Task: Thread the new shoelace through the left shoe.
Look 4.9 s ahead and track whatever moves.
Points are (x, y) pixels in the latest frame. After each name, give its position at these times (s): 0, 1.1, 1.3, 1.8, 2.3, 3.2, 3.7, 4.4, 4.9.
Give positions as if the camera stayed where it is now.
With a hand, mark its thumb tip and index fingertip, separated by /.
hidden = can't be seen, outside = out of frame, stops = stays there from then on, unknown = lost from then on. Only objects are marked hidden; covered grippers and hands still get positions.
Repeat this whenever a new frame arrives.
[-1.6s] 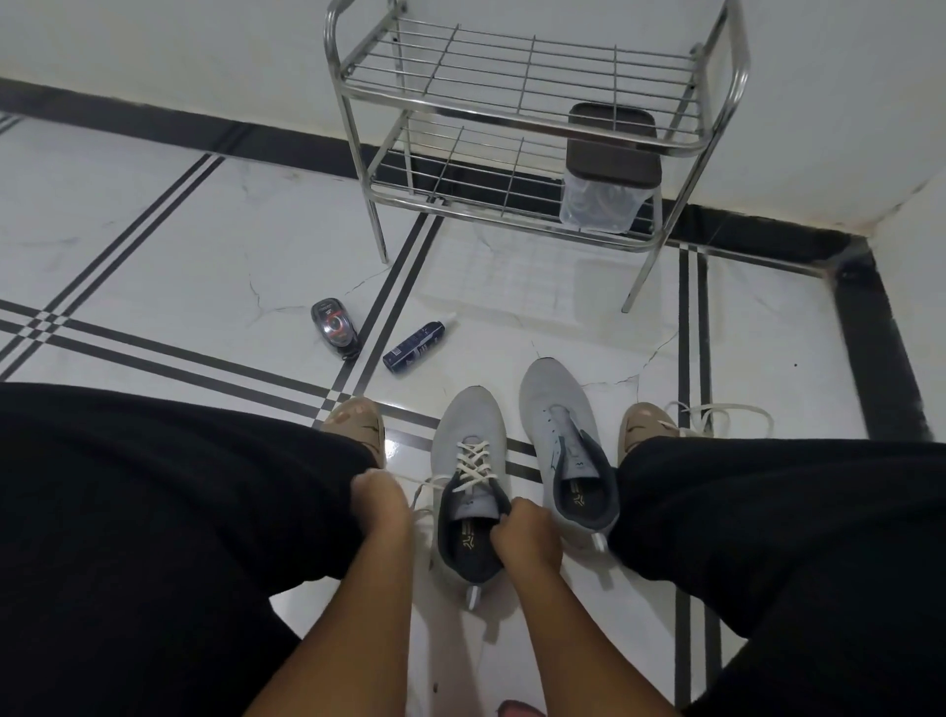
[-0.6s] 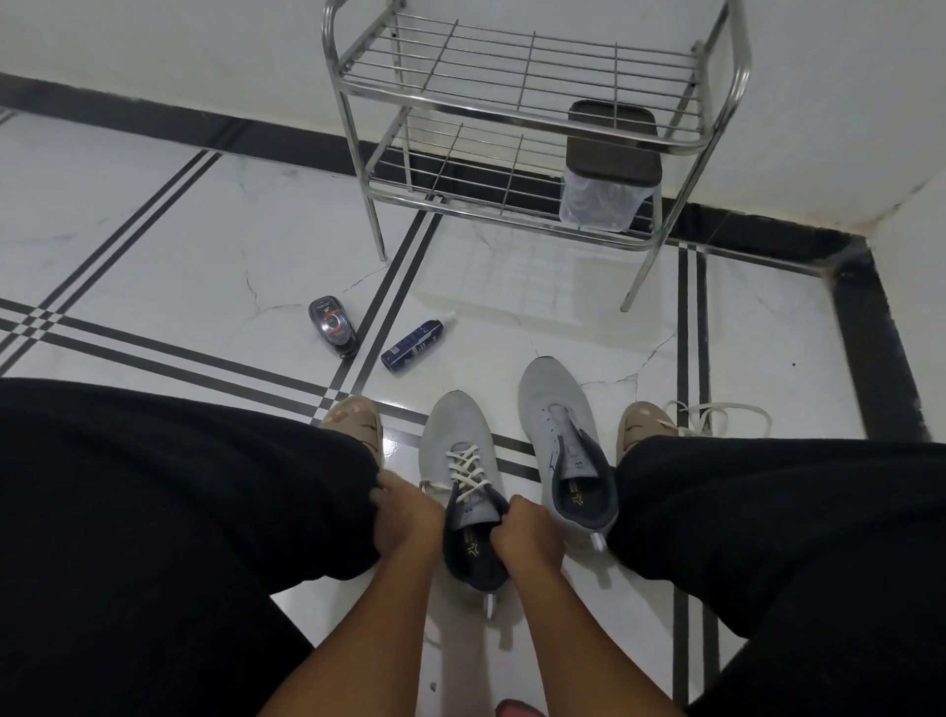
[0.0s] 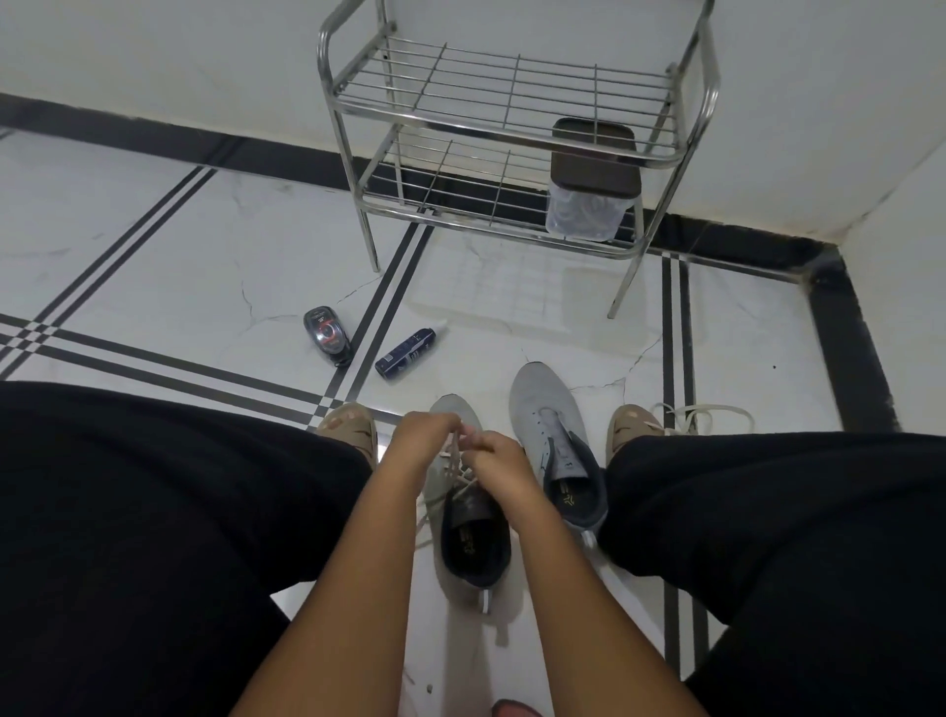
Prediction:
left hand: (460, 427)/(464, 430) (467, 425)/(475, 441) (453, 424)/(461, 445) (483, 434)/(483, 447) (471, 481)/(473, 481) (472, 484)/(477, 490) (479, 487)/(470, 477) (436, 520)/(396, 485) (422, 494)/(427, 503)
right hand: (465, 453)/(454, 447) (494, 422)/(481, 423) (511, 424)/(494, 423) (499, 433)/(489, 425) (498, 501)/(490, 497) (490, 503)/(478, 504) (494, 502)/(487, 493) (669, 377)/(657, 376) (498, 497)/(491, 496)

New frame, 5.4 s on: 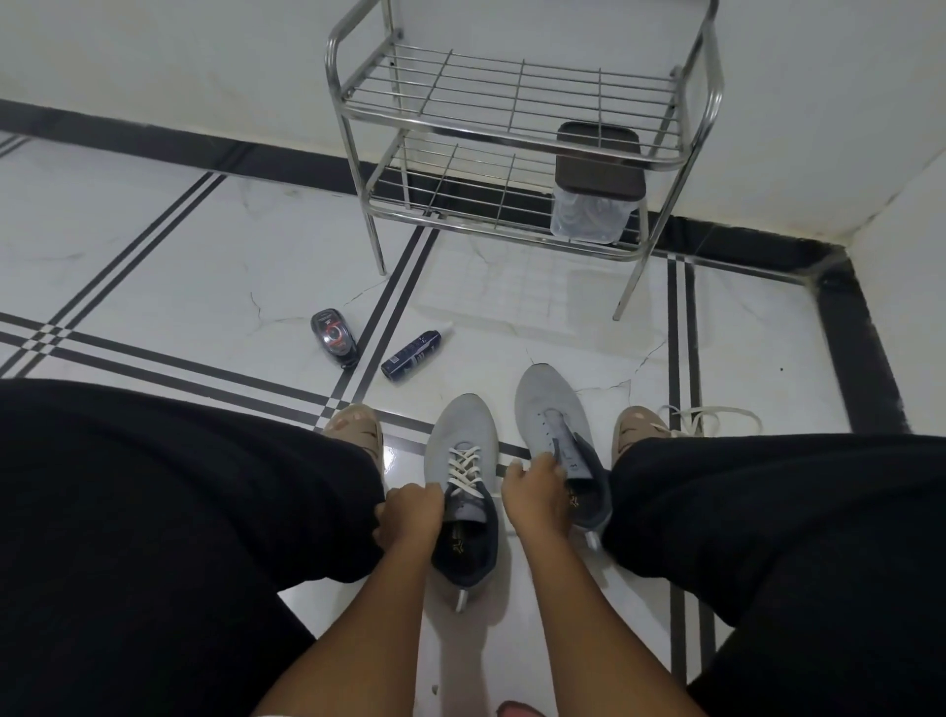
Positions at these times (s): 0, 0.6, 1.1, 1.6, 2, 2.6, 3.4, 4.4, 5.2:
left hand: (426, 487)/(424, 503) (448, 367)/(440, 394) (484, 347)/(468, 327) (500, 345)/(494, 347) (502, 343)/(499, 345) (490, 345)/(496, 351) (461, 404)/(482, 435) (431, 471)/(442, 462) (433, 472)/(434, 483)
right hand: (520, 461)/(534, 467) (500, 354)/(494, 352) (503, 326)/(505, 326) (496, 334)/(498, 330) (500, 327)/(502, 323) (486, 382)/(483, 380) (478, 412)/(486, 427) (490, 478)/(481, 474) (506, 466)/(509, 487)

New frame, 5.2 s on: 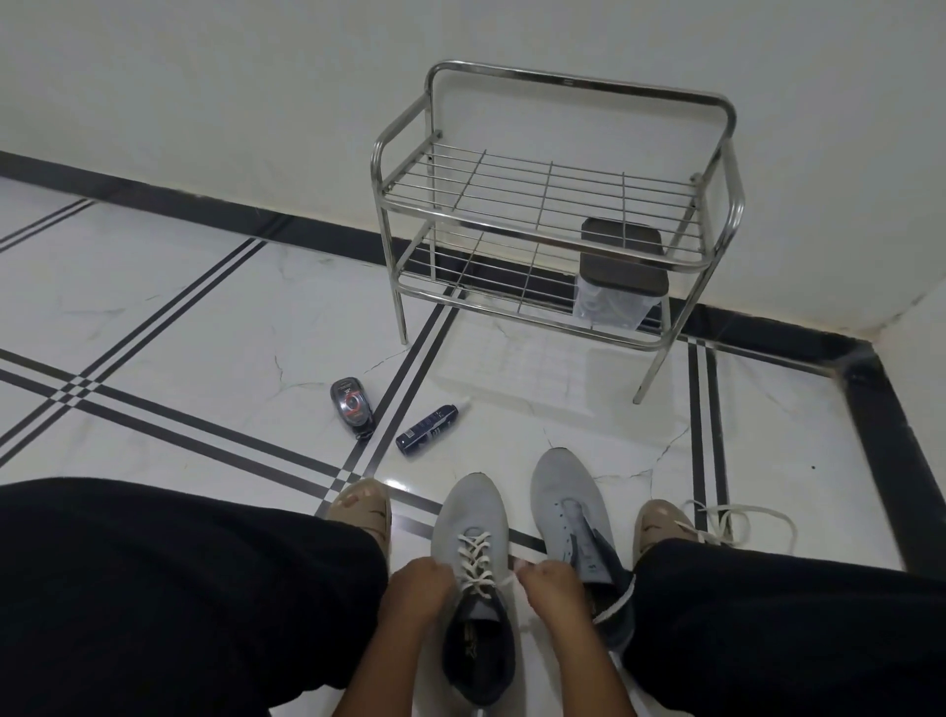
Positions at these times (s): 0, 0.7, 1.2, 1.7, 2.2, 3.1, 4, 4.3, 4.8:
grey left sneaker: (476, 585) (476, 585) (476, 585) (476, 585) (476, 585) (476, 585) (476, 585) (461, 594) (432, 539)
cream shoelace: (476, 569) (469, 573) (473, 565) (465, 575) (462, 580) (459, 585) (451, 584) (454, 573) (437, 527)
left hand: (442, 566)/(442, 577) (438, 558)/(447, 572) (479, 577)/(484, 582) (477, 573)/(476, 601) (457, 594)/(457, 587) (422, 590)/(424, 588) (422, 597)/(424, 592) (406, 564)/(418, 588) (425, 600)/(394, 575)
right hand: (520, 564)/(523, 591) (513, 564)/(506, 573) (491, 575)/(494, 566) (468, 595)/(455, 588) (457, 598)/(468, 599) (502, 595)/(512, 611) (506, 581)/(503, 588) (468, 588)/(495, 605) (518, 575)/(519, 584)

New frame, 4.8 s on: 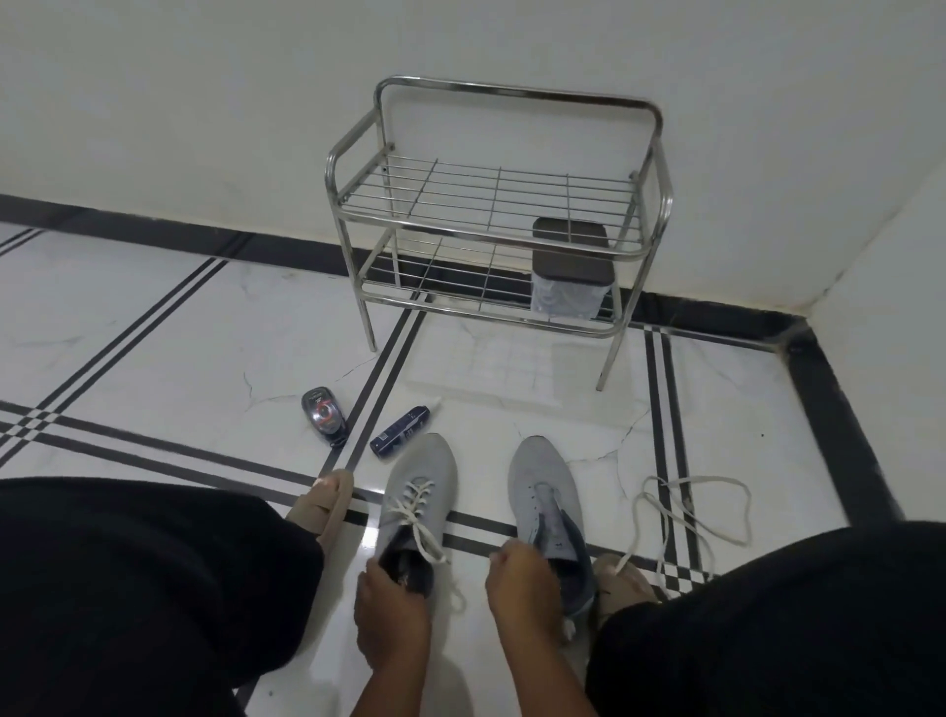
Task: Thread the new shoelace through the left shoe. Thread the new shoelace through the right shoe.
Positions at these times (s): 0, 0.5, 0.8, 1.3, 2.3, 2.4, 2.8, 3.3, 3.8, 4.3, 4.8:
grey right sneaker: (551, 528) (527, 559) (529, 562) (528, 560) (517, 634) (515, 636) (512, 637) (512, 642) (517, 644) (515, 648) (510, 641)
cream shoelace: (686, 517) (686, 517) (686, 517) (685, 516) (677, 501) (674, 504) (674, 503) (672, 504) (674, 503) (672, 506) (666, 507)
left hand: (408, 589)/(377, 569) (532, 553)/(525, 553) (517, 562)/(524, 547) (514, 559)/(517, 549) (498, 579)/(495, 598) (493, 589)/(497, 605) (495, 589)/(499, 601) (493, 589)/(499, 596) (500, 593)/(508, 594) (492, 579)/(500, 582) (415, 431)/(417, 430)
right hand: (495, 555)/(497, 564) (529, 623)/(527, 627) (674, 584)/(677, 582) (658, 549)/(653, 545) (528, 561)/(516, 565) (518, 579)/(509, 591) (515, 580)/(514, 594) (506, 593)/(502, 591) (524, 593)/(511, 601) (499, 635)/(507, 613) (525, 616)/(542, 617)

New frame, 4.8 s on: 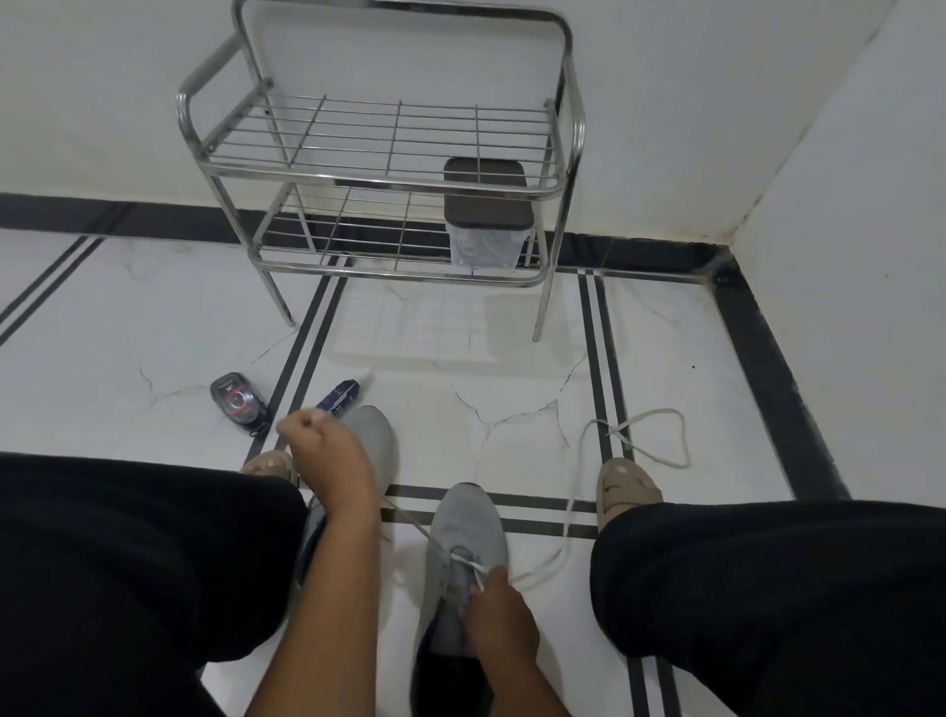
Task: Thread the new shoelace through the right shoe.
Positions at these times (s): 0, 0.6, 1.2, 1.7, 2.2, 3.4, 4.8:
grey right sneaker: (458, 606) (456, 614) (456, 607) (455, 609) (456, 609) (457, 615) (463, 626)
cream shoelace: (591, 458) (585, 451) (569, 482) (562, 493) (556, 510) (526, 520) (508, 542)
left hand: (317, 416)/(320, 414) (411, 550)/(416, 549) (429, 522)/(422, 513) (407, 546)/(415, 553) (417, 535)/(406, 530) (420, 549)/(426, 561) (401, 571)/(418, 577)
right hand: (468, 582)/(487, 579) (461, 580)/(477, 588) (472, 579)/(485, 584) (473, 585)/(486, 587) (471, 581)/(482, 590) (489, 549)/(481, 551) (465, 573)/(488, 590)

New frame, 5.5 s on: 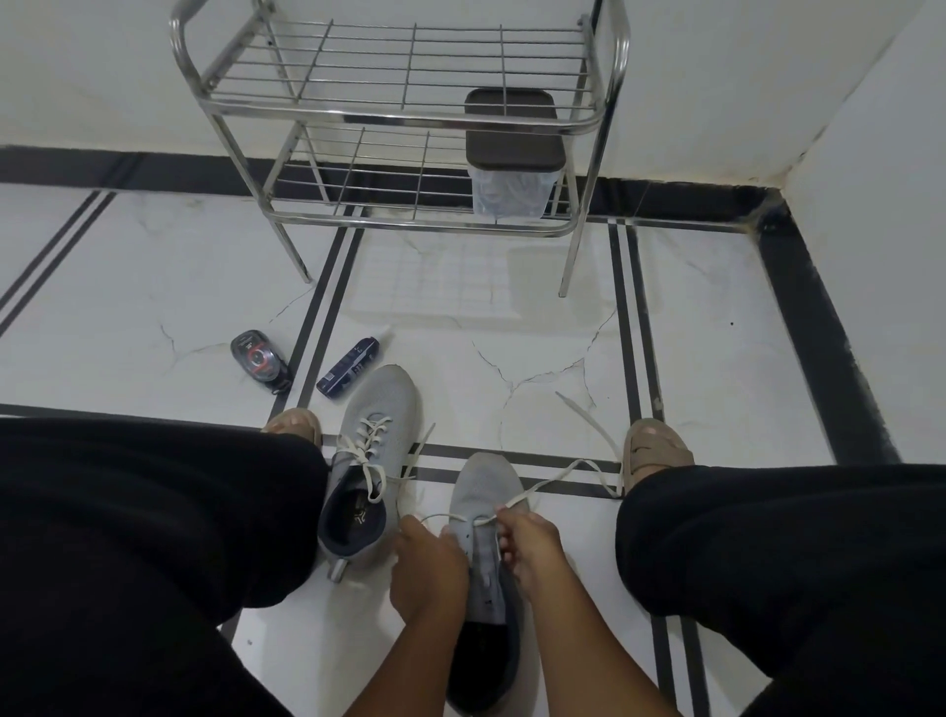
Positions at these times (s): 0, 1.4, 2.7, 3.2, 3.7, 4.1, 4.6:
cream shoelace: (516, 500) (521, 499) (521, 413) (442, 410) (497, 466) (485, 501) (437, 493)
left hand: (445, 530)/(418, 527) (467, 528)/(443, 536) (483, 427)/(489, 448) (330, 452)/(333, 457) (478, 414)/(492, 395) (501, 436)/(504, 448) (486, 506)/(488, 517)
right hand: (496, 515)/(497, 522) (532, 503)/(530, 504) (579, 350)/(580, 351) (583, 370)/(582, 372) (520, 410)/(526, 411) (525, 426)/(519, 418) (490, 537)/(501, 537)

